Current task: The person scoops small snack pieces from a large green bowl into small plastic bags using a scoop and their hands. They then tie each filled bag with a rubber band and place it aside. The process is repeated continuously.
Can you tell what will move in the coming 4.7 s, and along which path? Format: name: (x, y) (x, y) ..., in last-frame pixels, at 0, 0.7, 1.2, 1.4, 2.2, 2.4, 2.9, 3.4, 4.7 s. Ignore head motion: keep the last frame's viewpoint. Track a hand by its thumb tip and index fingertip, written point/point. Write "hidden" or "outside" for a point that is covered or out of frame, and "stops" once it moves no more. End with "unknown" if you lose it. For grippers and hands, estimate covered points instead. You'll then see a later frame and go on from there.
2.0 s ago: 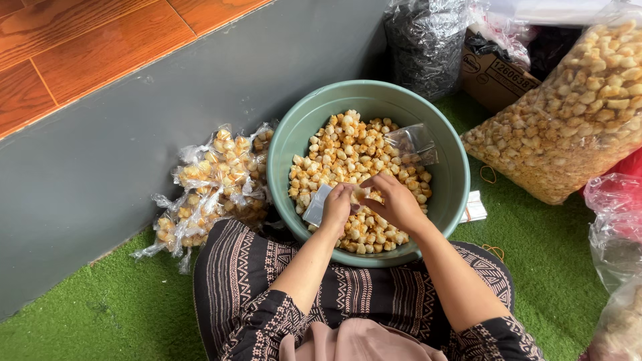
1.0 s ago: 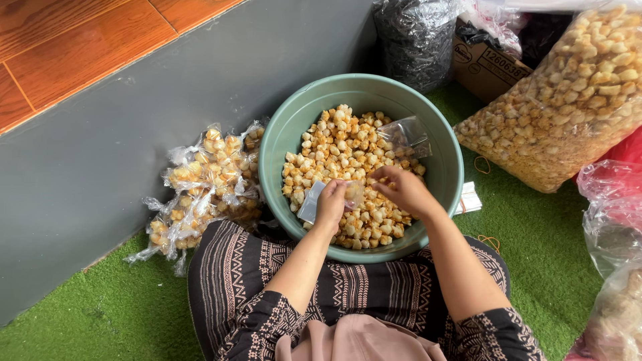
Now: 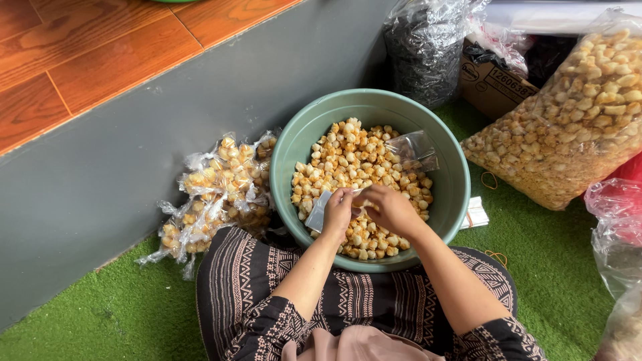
small clear snack bag: (357, 201) (374, 214) (382, 200) (380, 189) (367, 201) (321, 172) (352, 194) (363, 204) (360, 194)
left hand: (351, 191)/(358, 192) (375, 220)/(380, 207) (373, 225)/(370, 228) (372, 213)/(367, 218) (364, 189)/(375, 196) (330, 174)/(339, 178) (348, 194)/(353, 185) (363, 203)/(365, 187) (358, 199)/(353, 186)
right hand: (369, 211)/(358, 202) (377, 211)/(370, 207) (389, 184)/(388, 181) (403, 167)/(412, 150) (366, 192)/(360, 197) (345, 208)/(342, 211) (357, 201)/(356, 196) (358, 190)/(360, 190) (365, 204)/(362, 190)

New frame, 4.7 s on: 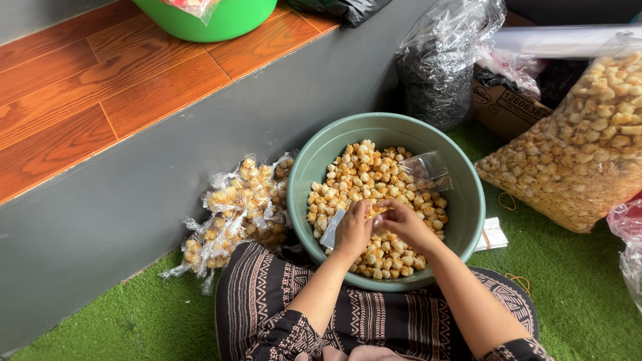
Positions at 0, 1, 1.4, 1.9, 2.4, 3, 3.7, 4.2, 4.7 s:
small clear snack bag: (374, 214) (224, 197) stops
small clear snack bag: (426, 171) (426, 171) (426, 171) (424, 164) (426, 180) (379, 196) (354, 202) (374, 208) (378, 205)
left hand: (373, 219)/(368, 206) (273, 186)/(269, 191) (331, 198)/(322, 187) (357, 217)/(353, 209) (357, 217)/(353, 209) (370, 209)/(346, 181) (382, 228)/(374, 227) (374, 221)/(365, 215) (374, 220)/(369, 205)
right hand: (380, 224)/(377, 210) (395, 197)/(406, 171) (399, 181)/(418, 163) (391, 180)/(412, 157) (421, 186)/(416, 164) (394, 194)/(385, 191) (368, 228)/(373, 223) (383, 205)/(387, 201) (383, 211)/(382, 194)

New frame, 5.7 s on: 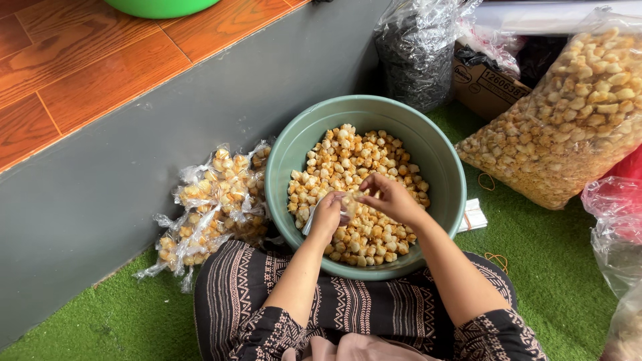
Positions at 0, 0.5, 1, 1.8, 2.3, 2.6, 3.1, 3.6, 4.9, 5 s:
small clear snack bag: (346, 204) (343, 202) (347, 203) (330, 186) (331, 185) (331, 186) (332, 190) (334, 191) stops
left hand: (338, 195)/(348, 194) (335, 192)/(345, 190) (339, 194)/(349, 191) (330, 187)/(327, 185) (326, 187)/(324, 182) (326, 189)/(325, 185) stops
right hand: (359, 201)/(360, 192) (383, 213)/(372, 205) (369, 202)/(369, 198) (360, 207)/(355, 191) (351, 233)/(348, 207) (370, 242)/(369, 233) (388, 217)/(382, 205) (355, 248)/(342, 243) (345, 261)/(338, 248) (344, 260)/(337, 249)

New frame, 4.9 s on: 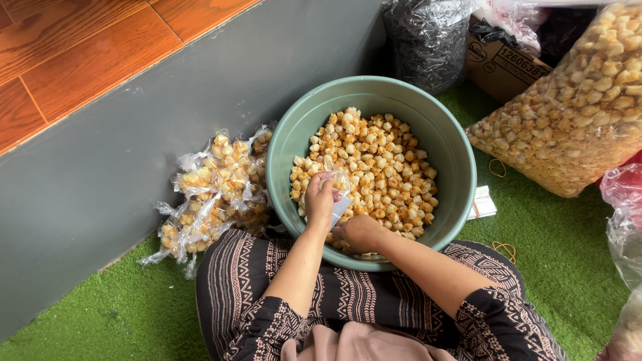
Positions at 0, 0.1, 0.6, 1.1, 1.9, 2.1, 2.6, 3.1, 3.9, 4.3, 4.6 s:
small clear snack bag: (338, 182) (338, 182) (336, 181) (346, 179) (344, 182) (346, 179) (361, 176) (372, 183) (373, 182) (316, 168) (327, 167)
left hand: (331, 179)/(333, 173) (330, 179)/(332, 173) (329, 178)/(331, 173) (337, 178)/(339, 172) (330, 175)/(338, 171) (332, 175)/(341, 171) (347, 179)/(346, 161) (373, 205)/(375, 205) (375, 194)/(377, 199) (323, 165)/(331, 164) (329, 169)/(336, 167)
right hand: (348, 247)/(342, 234) (348, 246)/(341, 235) (340, 242)/(338, 238) (323, 239)/(328, 232) (357, 180)/(353, 173) (358, 190)/(345, 165) (371, 182)/(369, 178) (382, 157)/(377, 157) (373, 156)/(371, 163) (332, 205)/(335, 200) (342, 206)/(340, 202)

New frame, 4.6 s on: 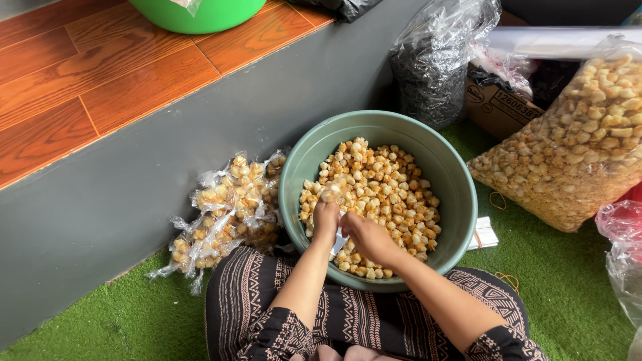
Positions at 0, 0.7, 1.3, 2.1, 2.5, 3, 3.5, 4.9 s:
small clear snack bag: (334, 193) (359, 220) (354, 220) (351, 205) (355, 206) (323, 201) hidden hidden
stack of empty plastic bags: (339, 240) (339, 240) (339, 240) (339, 240) (339, 240) (339, 240) (330, 226) (321, 200)
left hand: (336, 195)/(342, 192) (352, 206)/(354, 202) (351, 203)/(346, 189) (349, 207)/(344, 196) (356, 210)/(352, 211) (303, 188)/(308, 193) (301, 185)/(296, 180) (312, 201)/(310, 190)
right hand: (348, 231)/(345, 226) (355, 201)/(357, 204) (353, 205)/(346, 200) (347, 208)/(347, 197) (357, 207)/(353, 197) (346, 217)/(345, 203) (346, 213)/(349, 215) (335, 241)/(339, 234)

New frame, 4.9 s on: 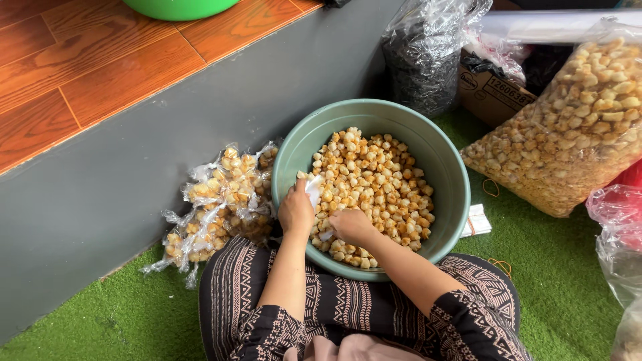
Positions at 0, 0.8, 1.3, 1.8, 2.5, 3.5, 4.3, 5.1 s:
stack of empty plastic bags: (312, 191) (306, 214) stops
empty clear plastic bag: hidden (337, 179) (352, 195) (436, 148) hidden hidden hidden hidden
small clear snack bag: hidden hidden hidden hidden (354, 186) (349, 199) (354, 206) (345, 199)
left hand: (306, 193)/(304, 182) (331, 186)/(333, 182) (344, 197)/(342, 198) (328, 215)/(324, 203) (355, 199)/(353, 201) (339, 195)/(347, 190) (343, 201)/(356, 190) (335, 195)/(341, 188)
right hand: (330, 232)/(334, 225) (409, 163)/(412, 156) (363, 189)/(366, 193) (434, 150)/(436, 150) (364, 183)/(369, 182) (411, 199)/(412, 181) (413, 193)/(410, 182) (369, 186)/(363, 177)

